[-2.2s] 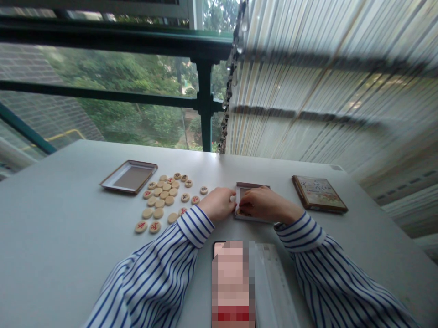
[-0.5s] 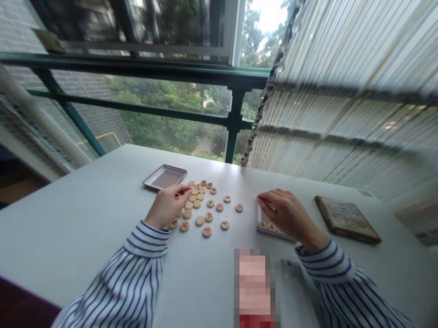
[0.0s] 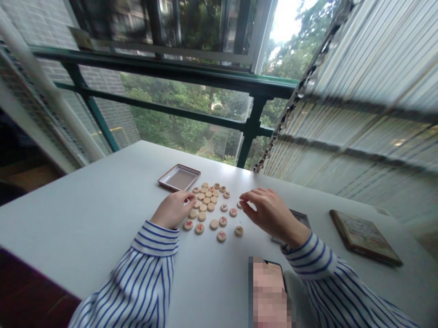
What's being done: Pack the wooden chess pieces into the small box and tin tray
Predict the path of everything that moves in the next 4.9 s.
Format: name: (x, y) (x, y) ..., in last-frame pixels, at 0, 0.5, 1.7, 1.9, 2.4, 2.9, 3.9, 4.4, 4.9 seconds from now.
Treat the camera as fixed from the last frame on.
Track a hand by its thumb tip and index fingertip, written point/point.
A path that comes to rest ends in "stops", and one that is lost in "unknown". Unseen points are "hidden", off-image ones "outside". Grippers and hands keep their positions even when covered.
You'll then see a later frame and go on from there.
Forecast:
round wooden chess piece: (194, 213) (194, 212) (198, 202) (199, 200) (198, 198) (195, 199) (190, 213) stops
left hand: (196, 200)/(196, 198) (196, 212)/(196, 208) (199, 200)/(201, 196) (200, 199)/(202, 196) (198, 196)/(199, 193) (195, 196)/(197, 195) (184, 193)/(186, 191) (185, 193)/(188, 191) (187, 193)/(189, 192)
right hand: (243, 203)/(241, 203) (215, 210)/(213, 211) (214, 210)/(210, 210) (213, 210)/(210, 208) (202, 204)/(201, 199) (196, 204)/(196, 203) (200, 206)/(199, 208) (206, 220)/(203, 225) (203, 221)/(203, 223)

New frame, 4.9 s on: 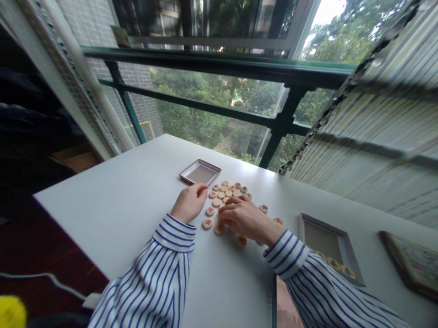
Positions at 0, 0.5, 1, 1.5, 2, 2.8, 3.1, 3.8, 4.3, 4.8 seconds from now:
round wooden chess piece: (221, 218) (224, 213) (229, 194) (230, 195) (220, 208) (218, 213) (219, 217) stops
round wooden chess piece: (216, 202) (216, 202) hidden hidden hidden hidden hidden hidden (216, 192) (216, 192)
left hand: (208, 190)/(210, 189) (210, 191)/(212, 188) (228, 202)/(229, 190) (228, 204)/(232, 197) (223, 213)/(224, 208) (222, 215)/(221, 215) (220, 208)/(219, 205) (219, 203)/(219, 201) (219, 193)/(219, 190) (218, 189)/(219, 184)
right hand: (223, 222)/(222, 224) (225, 217)/(221, 217) (233, 195)/(232, 194) (235, 191)/(234, 194) (238, 190)/(237, 191) (236, 194)/(232, 195) (238, 200)/(234, 201) stops

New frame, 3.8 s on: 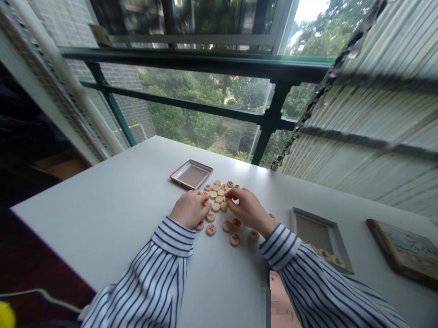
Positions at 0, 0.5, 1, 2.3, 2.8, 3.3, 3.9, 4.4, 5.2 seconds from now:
round wooden chess piece: hidden (207, 192) (207, 192) (196, 199) (197, 201) hidden hidden hidden hidden
round wooden chess piece: (224, 207) (224, 207) (224, 207) (224, 207) (225, 206) (226, 204) (223, 197) (219, 196) (203, 200)
left hand: (211, 202)/(211, 200) (210, 193)/(210, 189) (209, 188)/(210, 184) (198, 202)/(197, 197) (198, 199)/(196, 192) (205, 193)/(206, 188) (220, 204)/(222, 190) (219, 203)/(220, 194) (209, 201)/(206, 196)
right hand: (229, 199)/(226, 201) (228, 200)/(226, 201) (228, 200)/(225, 200) (228, 203)/(227, 202) (225, 209)/(227, 209) (225, 205)/(227, 209) (226, 194)/(220, 198) (223, 195)/(217, 199) (221, 209)/(216, 205)

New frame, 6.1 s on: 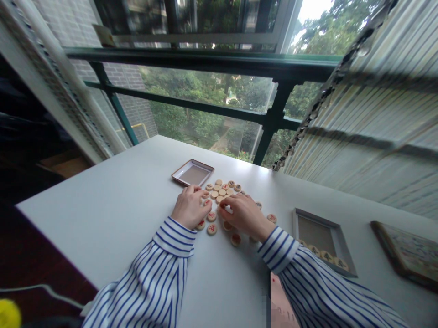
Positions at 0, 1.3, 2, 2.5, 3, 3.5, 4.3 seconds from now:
left hand: (210, 201)/(209, 194) (222, 205)/(223, 194) (210, 193)/(211, 188) (210, 194)/(212, 189) (211, 194)/(213, 190) (214, 197)/(215, 191) (223, 201)/(224, 192)
right hand: (221, 209)/(224, 211) (225, 199)/(222, 200) (224, 211)/(226, 212) (225, 212)/(229, 215) (228, 203)/(231, 208) (229, 199)/(229, 201) (226, 192)/(221, 194)

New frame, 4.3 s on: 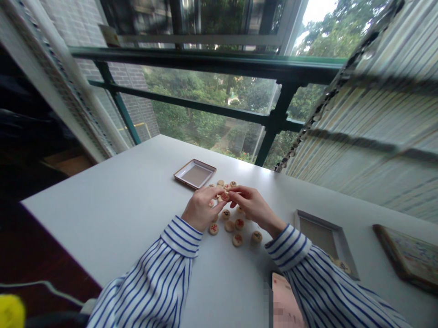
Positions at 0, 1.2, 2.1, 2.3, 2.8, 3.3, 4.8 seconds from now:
round wooden chess piece: (225, 195) hidden hidden hidden hidden hidden (211, 203)
round wooden chess piece: hidden hidden (223, 200) (223, 200) (225, 194) (225, 189) (220, 205)
left hand: (226, 201)/(226, 192) (225, 201)/(226, 198) (227, 204)/(229, 206) (227, 205)/(229, 206) (225, 199)/(227, 194) (223, 190)/(223, 187) (210, 191)/(210, 189)
right hand: (229, 193)/(224, 194) (234, 201)/(235, 203) (234, 200)/(234, 199) (235, 199)/(234, 197) (236, 197)/(233, 195) (232, 198)/(228, 193) (219, 209)/(222, 204)

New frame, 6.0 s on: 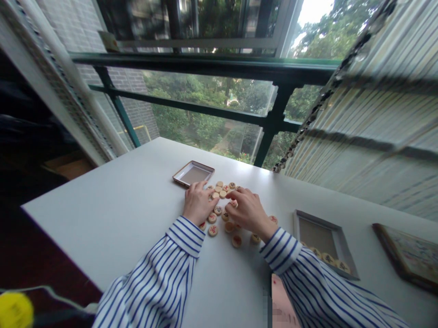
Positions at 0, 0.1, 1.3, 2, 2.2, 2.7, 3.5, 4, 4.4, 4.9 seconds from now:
round wooden chess piece: (215, 195) (215, 195) (211, 185) (210, 184) (210, 183) (220, 192) (223, 198) (225, 203) stops
left hand: (218, 197)/(216, 190) (218, 197)/(216, 191) (214, 183)/(215, 181) (208, 182)/(210, 178) (212, 185)/(211, 179) (222, 196)/(223, 190) (217, 193)/(219, 188) (210, 191)/(214, 188) (223, 193)/(228, 191) (226, 196)/(229, 197)
right hand: (230, 204)/(226, 199) (231, 203)/(227, 199) (233, 199)/(229, 195) (232, 200)/(229, 196) (233, 200)/(228, 196) (229, 200)/(227, 193) (224, 202)/(221, 200) (224, 205)/(224, 207) (230, 200)/(229, 203) (235, 195)/(233, 196)

